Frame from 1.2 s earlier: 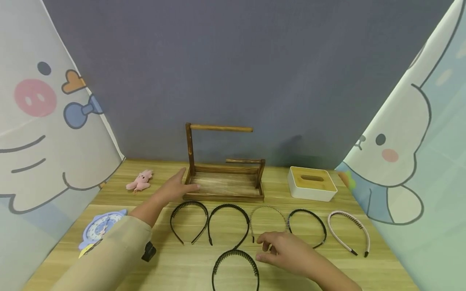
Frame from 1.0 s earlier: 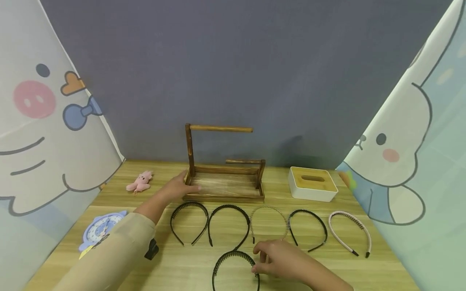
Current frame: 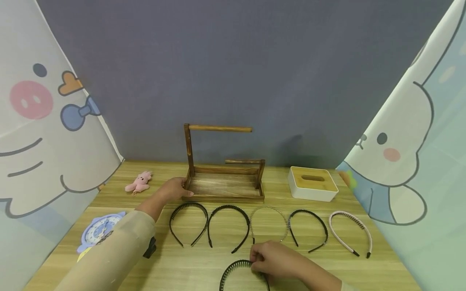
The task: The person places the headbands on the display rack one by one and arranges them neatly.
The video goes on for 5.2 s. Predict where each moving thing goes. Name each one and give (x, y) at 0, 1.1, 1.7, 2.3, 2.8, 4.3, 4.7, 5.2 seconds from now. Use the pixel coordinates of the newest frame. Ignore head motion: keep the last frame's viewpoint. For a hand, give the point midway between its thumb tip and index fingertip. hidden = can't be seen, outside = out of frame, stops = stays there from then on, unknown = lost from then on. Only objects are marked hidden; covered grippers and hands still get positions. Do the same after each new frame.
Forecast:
black toothed headband: (244, 276) (252, 252) (260, 177) (262, 143) (255, 134) (204, 137) (196, 137) (196, 138)
right hand: (251, 275) (261, 237) (274, 180) (269, 144) (258, 134) (200, 136) (191, 137) (191, 137)

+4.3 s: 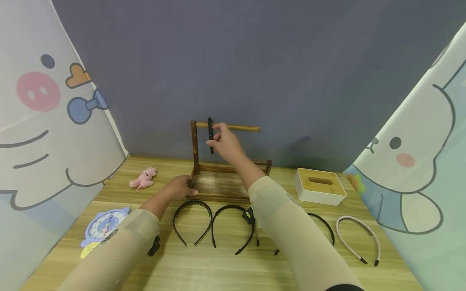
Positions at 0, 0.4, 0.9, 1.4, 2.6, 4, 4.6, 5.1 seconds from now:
dark patterned headband: (193, 221) (193, 221) (193, 221) (193, 221) (193, 221) (193, 224) (209, 212) (224, 184)
right hand: (207, 134) (198, 134) (198, 135) (202, 133) (217, 191) (207, 216) (216, 199) (233, 183)

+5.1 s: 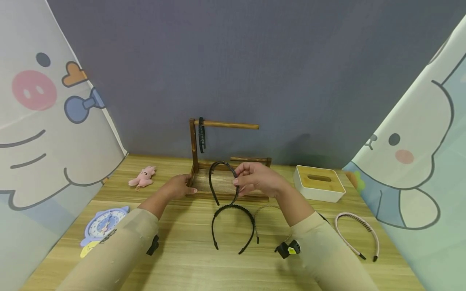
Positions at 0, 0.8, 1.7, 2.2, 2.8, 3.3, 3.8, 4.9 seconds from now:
dark patterned headband: (224, 183) (266, 139) (252, 131) (235, 133) (218, 134) stops
right hand: (233, 182) (266, 143) (251, 136) (233, 137) (215, 139) (212, 141) (218, 138) (237, 186)

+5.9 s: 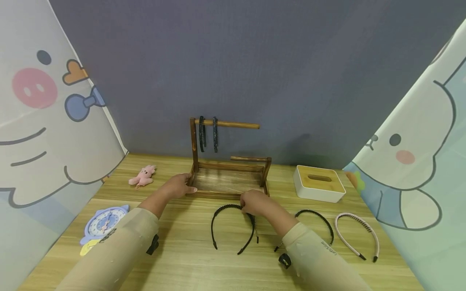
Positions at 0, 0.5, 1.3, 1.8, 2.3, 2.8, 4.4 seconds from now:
black wavy headband: (233, 228) (232, 224) (235, 214) (236, 202) (254, 183) (260, 158) (253, 132)
right hand: (241, 215) (238, 207) (236, 197) (238, 191) (259, 165) (277, 145) (255, 127)

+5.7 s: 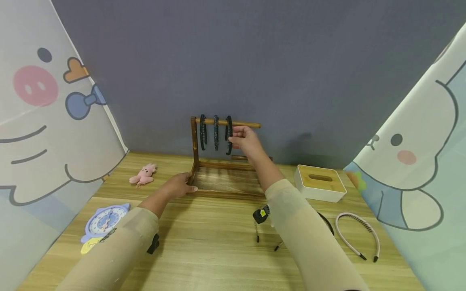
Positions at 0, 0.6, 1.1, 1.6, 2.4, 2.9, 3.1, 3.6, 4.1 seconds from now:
right hand: (229, 132) (244, 126) (262, 146) (276, 174) (282, 215) (281, 216) (280, 215) (279, 213) (268, 202)

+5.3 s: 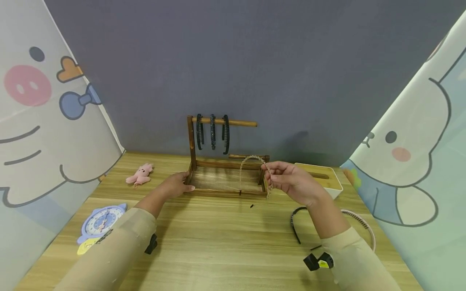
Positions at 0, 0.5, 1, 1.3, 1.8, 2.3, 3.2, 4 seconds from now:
thin beige headband: (255, 179) (272, 148) (265, 132) (261, 129) (246, 130) (239, 135) stops
right hand: (268, 174) (282, 144) (273, 130) (263, 125) (248, 128) (239, 132) (252, 130) (292, 154)

